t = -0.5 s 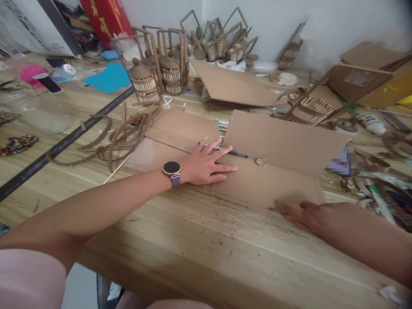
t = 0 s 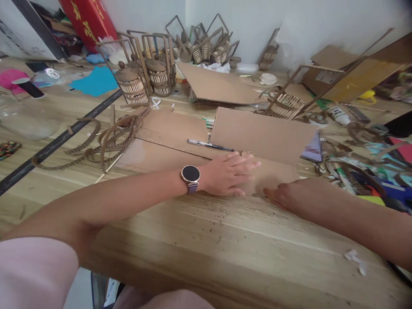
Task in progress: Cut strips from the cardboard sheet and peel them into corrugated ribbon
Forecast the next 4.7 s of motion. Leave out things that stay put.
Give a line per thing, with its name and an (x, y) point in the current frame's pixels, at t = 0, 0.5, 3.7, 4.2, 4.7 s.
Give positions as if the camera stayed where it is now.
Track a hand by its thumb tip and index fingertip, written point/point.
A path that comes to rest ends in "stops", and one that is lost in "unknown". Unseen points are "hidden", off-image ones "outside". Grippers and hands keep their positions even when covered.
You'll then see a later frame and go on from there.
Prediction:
left hand: (242, 193)/(248, 178) (246, 204)/(258, 183) stops

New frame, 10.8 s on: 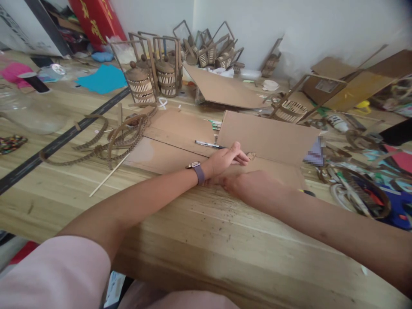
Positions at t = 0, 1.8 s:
large flattened cardboard sheet: (223, 153) (247, 169)
left hand: (240, 140)/(249, 163) (203, 177)/(210, 161)
right hand: (231, 189)/(233, 190) (329, 193)/(313, 205)

